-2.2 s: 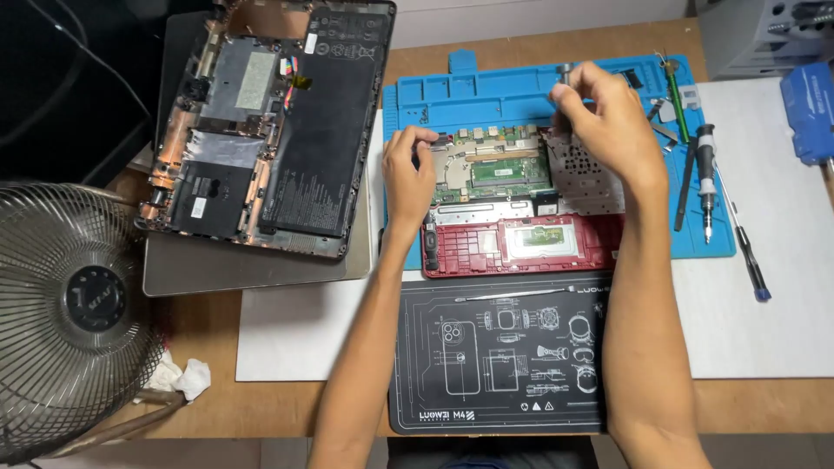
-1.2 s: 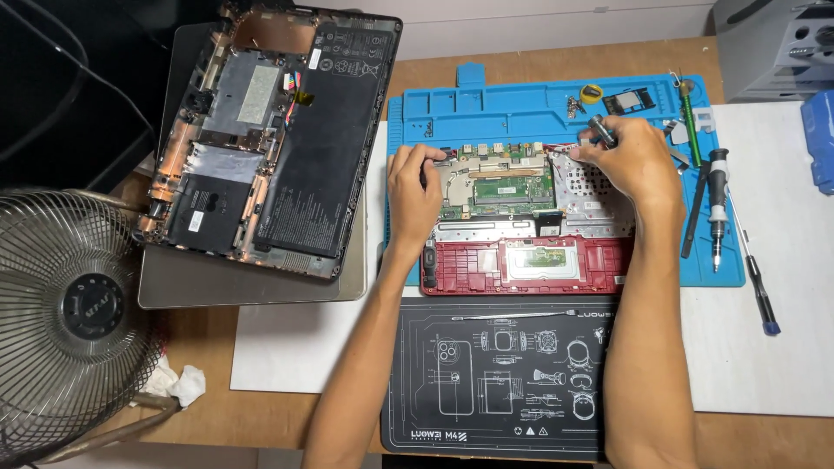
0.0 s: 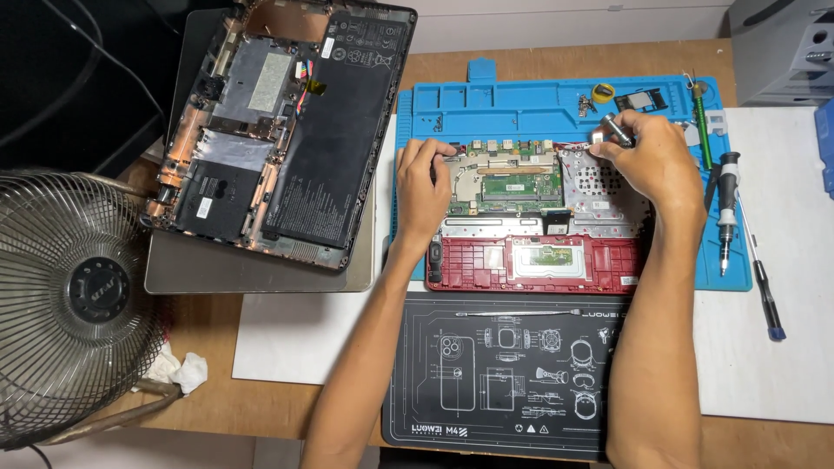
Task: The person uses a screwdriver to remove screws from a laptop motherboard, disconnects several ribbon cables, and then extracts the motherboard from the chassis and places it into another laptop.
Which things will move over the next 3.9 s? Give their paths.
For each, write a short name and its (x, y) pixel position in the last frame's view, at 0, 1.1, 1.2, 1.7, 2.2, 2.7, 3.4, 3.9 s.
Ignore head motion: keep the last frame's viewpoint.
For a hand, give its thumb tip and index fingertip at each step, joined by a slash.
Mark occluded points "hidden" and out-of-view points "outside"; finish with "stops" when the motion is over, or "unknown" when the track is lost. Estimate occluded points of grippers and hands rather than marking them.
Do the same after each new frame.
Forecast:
silver precision screwdriver: (618, 132) (592, 124) (594, 125) (583, 141) (588, 132) (644, 117) (612, 111) (574, 135)
thin antenna wires with tape tag: (581, 145) (566, 123) (569, 121) (580, 125) (590, 129) (600, 132) hidden hidden
right hand: (597, 146)/(600, 143) (563, 134)/(566, 138) (566, 131)/(569, 138) (563, 165)/(575, 150) (580, 154)/(577, 149) (630, 128)/(619, 128) (582, 122)/(584, 111) (554, 146)/(558, 157)

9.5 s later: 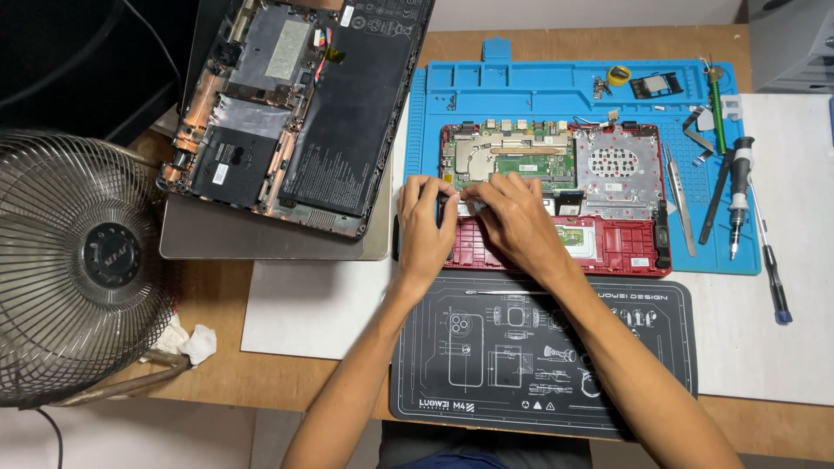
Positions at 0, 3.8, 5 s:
silver precision screwdriver: (474, 207) hidden (699, 116)
left hand: (454, 198)/(454, 199) (456, 148)/(460, 142) (455, 149)/(459, 144)
right hand: (482, 209)/(466, 197) outside (696, 128)/(707, 118)

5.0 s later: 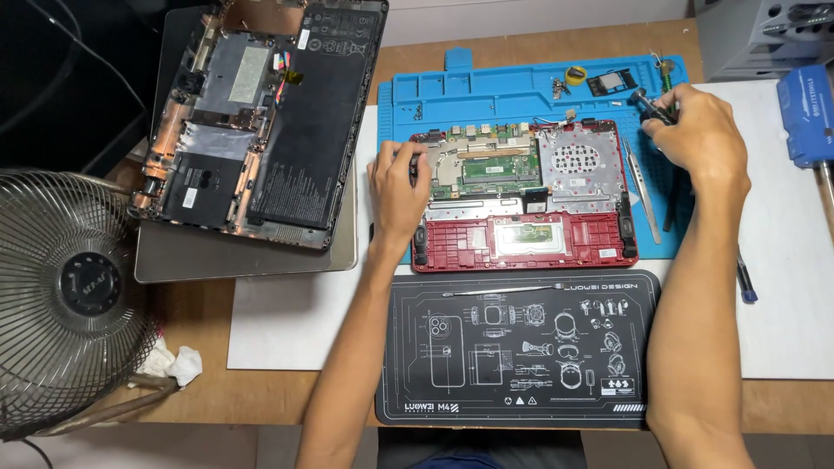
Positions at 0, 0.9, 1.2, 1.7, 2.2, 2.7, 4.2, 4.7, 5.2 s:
silver precision screwdriver: (654, 111) (642, 134) stops
black plastic spudger: (674, 193) (674, 193) (674, 193) (674, 193) (674, 193) (677, 192) (489, 90) (495, 131) (496, 154)
left hand: (422, 158)/(426, 153) (424, 158)/(428, 153) (423, 159)/(426, 154) (425, 159)/(426, 156) (438, 158)/(447, 155) (446, 166)/(455, 162) (461, 171)/(454, 148) (443, 164)/(453, 154) (446, 162)/(455, 155)
right hand: (652, 123)/(663, 113) (643, 126)/(662, 121) (663, 108)/(685, 100) (659, 101)/(684, 82) (734, 146)/(740, 150) (693, 167)/(683, 178) (504, 136)/(479, 95) (500, 130)/(491, 67) (493, 168)/(486, 158)

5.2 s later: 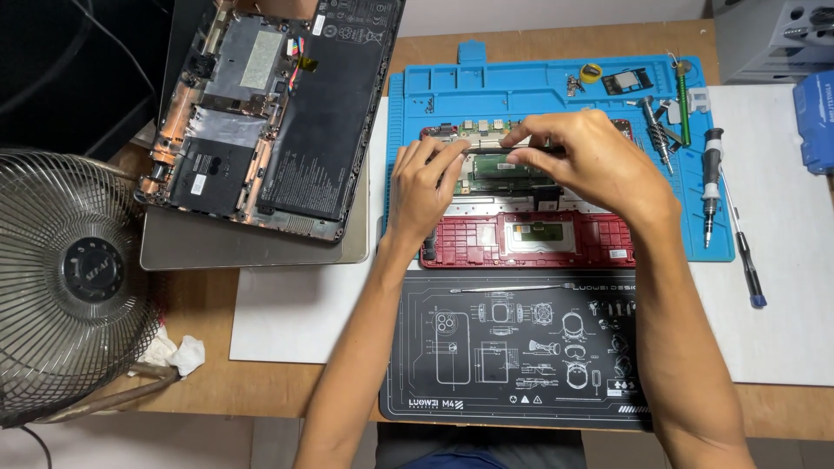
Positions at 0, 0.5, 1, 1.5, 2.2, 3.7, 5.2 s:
black plastic spudger: (511, 149) (507, 146) (503, 126) (509, 126) (500, 133) (503, 140) (507, 121)
left hand: (460, 155)/(468, 148) (451, 148)/(461, 139) (439, 145)/(444, 129) (437, 152)/(435, 136) (438, 154)/(439, 141) stops
right hand: (510, 161)/(503, 152) (515, 155)/(512, 153) (518, 129)/(523, 135) (509, 133)/(517, 124) (507, 139)/(502, 134) (514, 143)/(515, 147) (527, 123)/(526, 141)

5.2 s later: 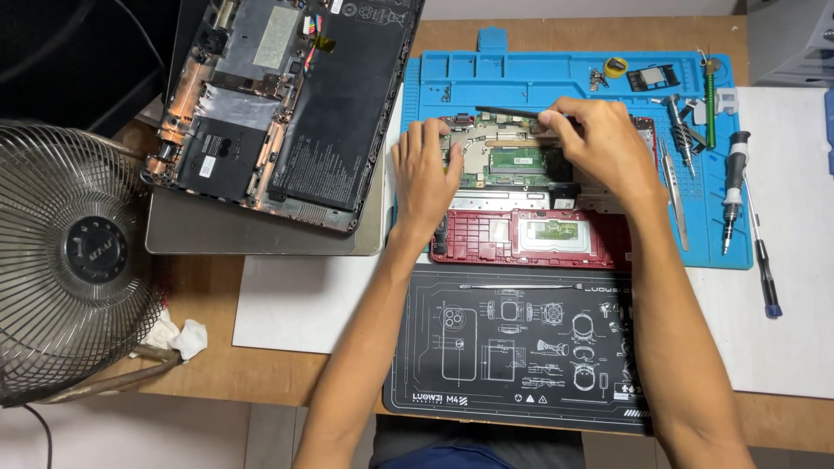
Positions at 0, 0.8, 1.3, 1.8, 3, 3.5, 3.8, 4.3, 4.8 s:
black plastic spudger: (526, 113) (548, 127) (547, 203) (548, 204) (455, 286) (440, 302) (446, 300) (449, 285) (448, 285)
left hand: (454, 147)/(449, 133) (452, 144)/(459, 116) (452, 144)/(460, 117) (453, 145)/(459, 117) (455, 142)/(463, 125) (465, 124)/(467, 117) (465, 121)/(462, 123) (467, 122)/(465, 121) (469, 116)/(469, 117)
right hand: (548, 117)/(546, 135) (566, 126)/(567, 144) (572, 200)/(555, 207) (565, 209)/(548, 178) (467, 276)/(456, 276) (452, 294)/(441, 288) (454, 297)/(445, 289) (456, 289)/(447, 281) (456, 283)/(444, 273)

